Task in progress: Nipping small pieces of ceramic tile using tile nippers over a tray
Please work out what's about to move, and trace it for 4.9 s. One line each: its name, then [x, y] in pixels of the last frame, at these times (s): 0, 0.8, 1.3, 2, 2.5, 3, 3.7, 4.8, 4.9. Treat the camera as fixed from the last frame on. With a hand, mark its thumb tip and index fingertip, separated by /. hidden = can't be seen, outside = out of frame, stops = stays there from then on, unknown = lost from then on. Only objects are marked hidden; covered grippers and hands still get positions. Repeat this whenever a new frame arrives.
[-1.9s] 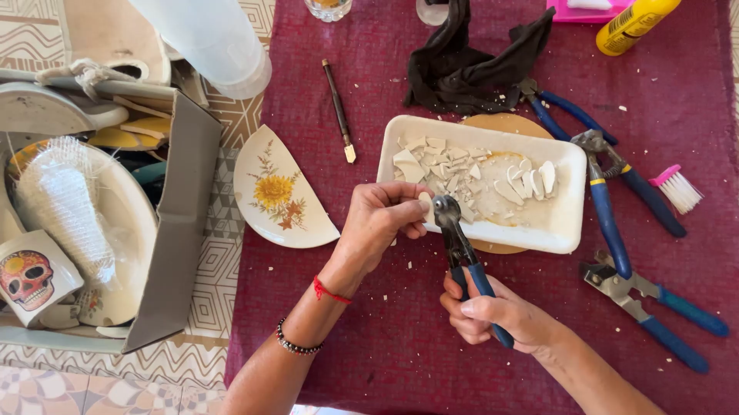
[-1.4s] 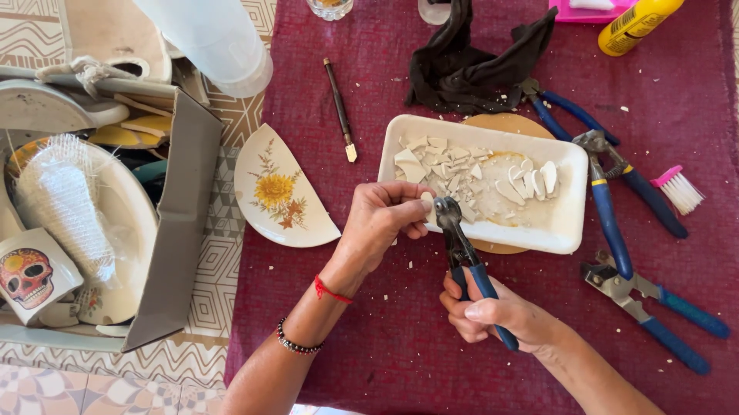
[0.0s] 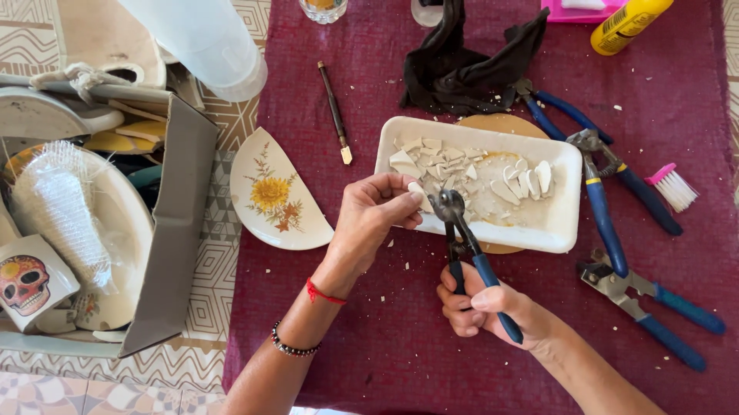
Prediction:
wheeled tile nippers with dark blue handles: [466, 254] [513, 235] [561, 234] [479, 244] [468, 256] [465, 256] [459, 257] stops
small white ceramic shard: [419, 196] [433, 203] [446, 221] [433, 201] [428, 202] [425, 204] stops
left hand: [420, 196]/[418, 192] [436, 206]/[442, 188] [443, 215]/[447, 205] [431, 198]/[421, 192] [432, 204]/[438, 191] [427, 206]/[436, 192] [422, 212]/[434, 198] stops
right hand: [471, 304]/[454, 291] [494, 300]/[480, 272] [521, 302]/[506, 264] [477, 297]/[464, 281] [475, 314]/[459, 296] [470, 311]/[460, 296] [456, 311]/[457, 301] [464, 318]/[453, 303] [466, 323]/[452, 305]

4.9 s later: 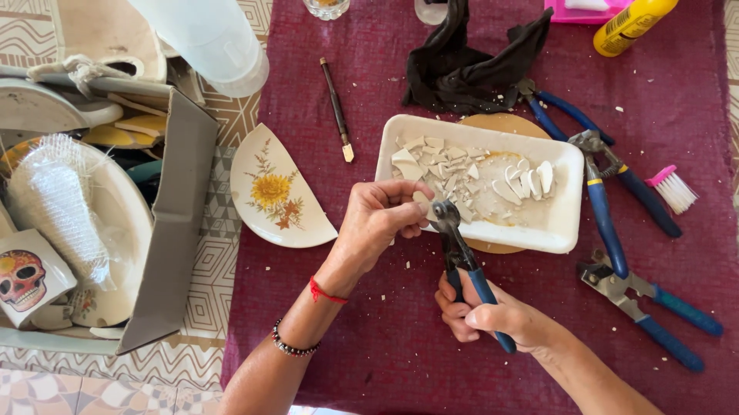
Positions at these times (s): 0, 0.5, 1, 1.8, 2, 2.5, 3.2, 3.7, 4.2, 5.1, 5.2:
left hand: [423, 208]/[433, 199] [423, 211]/[433, 202] [422, 207]/[430, 200] [418, 210]/[431, 197] [414, 212]/[430, 200] [416, 210]/[430, 201] [414, 212]/[430, 200] [413, 214]/[431, 203] [424, 209]/[411, 206] [426, 220]/[427, 211] [425, 218]/[427, 211]

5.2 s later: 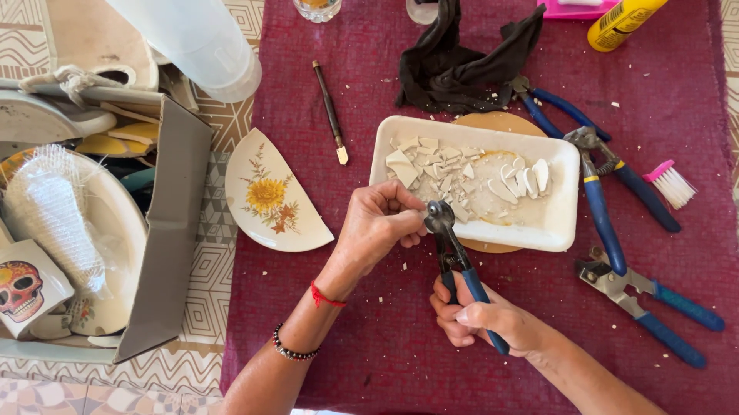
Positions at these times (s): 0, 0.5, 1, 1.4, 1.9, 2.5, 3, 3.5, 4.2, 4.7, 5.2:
wheeled tile nippers with dark blue handles: [455, 262] [457, 257] [475, 245] [477, 244] [471, 251] [462, 259] stops
small white ceramic shard: [425, 216] [425, 208] [413, 191] [426, 200] [425, 204] [427, 210] stops
left hand: [421, 220]/[421, 212] [423, 206]/[421, 204] [416, 196]/[424, 184] [426, 204]/[435, 189] [426, 203]/[431, 191] [424, 214]/[424, 200] [424, 216]/[424, 204] [427, 219]/[426, 206] [424, 220]/[425, 204] stops
right hand: [457, 316]/[449, 303] [460, 313]/[453, 299] [476, 303]/[462, 286] [476, 302]/[460, 282] [474, 310]/[456, 288] [468, 318]/[449, 298] [458, 319]/[448, 301] [466, 323]/[448, 303] [464, 318]/[451, 303] [466, 322]/[443, 302] [459, 315]/[451, 303]

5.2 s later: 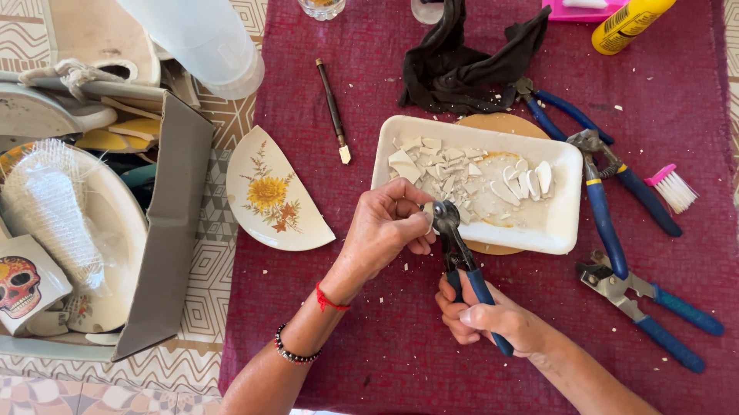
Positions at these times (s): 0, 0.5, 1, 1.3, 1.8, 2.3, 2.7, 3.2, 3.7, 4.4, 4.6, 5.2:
wheeled tile nippers with dark blue handles: [460, 263] [467, 258] [464, 261] [462, 262] [463, 256] [479, 243] [478, 244] [476, 246] [476, 247] [475, 252] [472, 254] [469, 256]
small white ceramic shard: [427, 212] [432, 210] [434, 215] [435, 216] [433, 213] [428, 193] [427, 192] [429, 197] [440, 196] [434, 204] stops
left hand: [426, 224]/[430, 208] [432, 219]/[426, 197] [433, 223]/[431, 207] [433, 225]/[431, 209] [432, 218]/[429, 201] [414, 183]/[434, 173] [412, 179]/[433, 176] [426, 195]/[431, 179] [430, 199]/[435, 192] [435, 207]/[440, 190] stops
right hand: [461, 316]/[452, 304] [471, 312]/[458, 300] [466, 319]/[451, 302] [464, 321]/[452, 306] [459, 309]/[459, 299] [479, 298]/[466, 283] [479, 301]/[464, 285] [478, 304]/[462, 287] [478, 307]/[463, 289] [476, 310]/[459, 290] [475, 315]/[458, 293] [474, 317]/[458, 297]

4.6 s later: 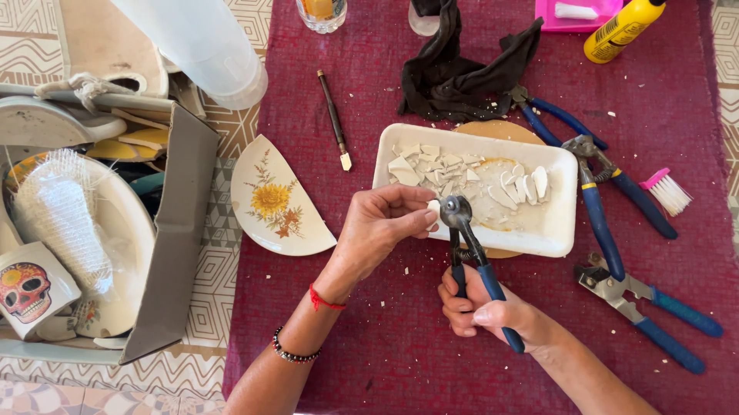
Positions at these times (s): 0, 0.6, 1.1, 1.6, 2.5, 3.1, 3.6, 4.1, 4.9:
left hand: [433, 215]/[435, 197] [434, 214]/[434, 200] [432, 212]/[432, 202] [434, 212]/[432, 206] [432, 212]/[435, 206] [433, 211]/[434, 204] [428, 209]/[432, 179] [427, 203]/[427, 197] [426, 206]/[424, 200]
right hand: [473, 317]/[457, 296] [472, 318]/[456, 299] [464, 316]/[459, 299] [472, 324]/[455, 302] [472, 320]/[460, 301] [466, 320]/[457, 302] [469, 313]/[461, 296] [474, 321]/[457, 301] [453, 316]/[457, 304]

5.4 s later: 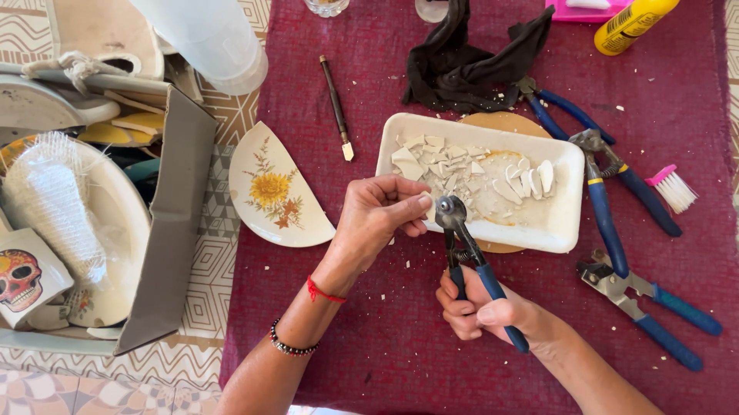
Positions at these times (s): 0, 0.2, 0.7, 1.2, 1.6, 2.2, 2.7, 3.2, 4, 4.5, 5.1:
right hand: [477, 318]/[458, 299] [475, 316]/[457, 299] [465, 318]/[455, 301] [470, 320]/[458, 301] [473, 320]/[457, 300] [468, 321]/[457, 303] [458, 310]/[458, 300] [476, 321]/[457, 303] [458, 316]/[454, 303] [469, 321]/[452, 300] [464, 320]/[452, 300]

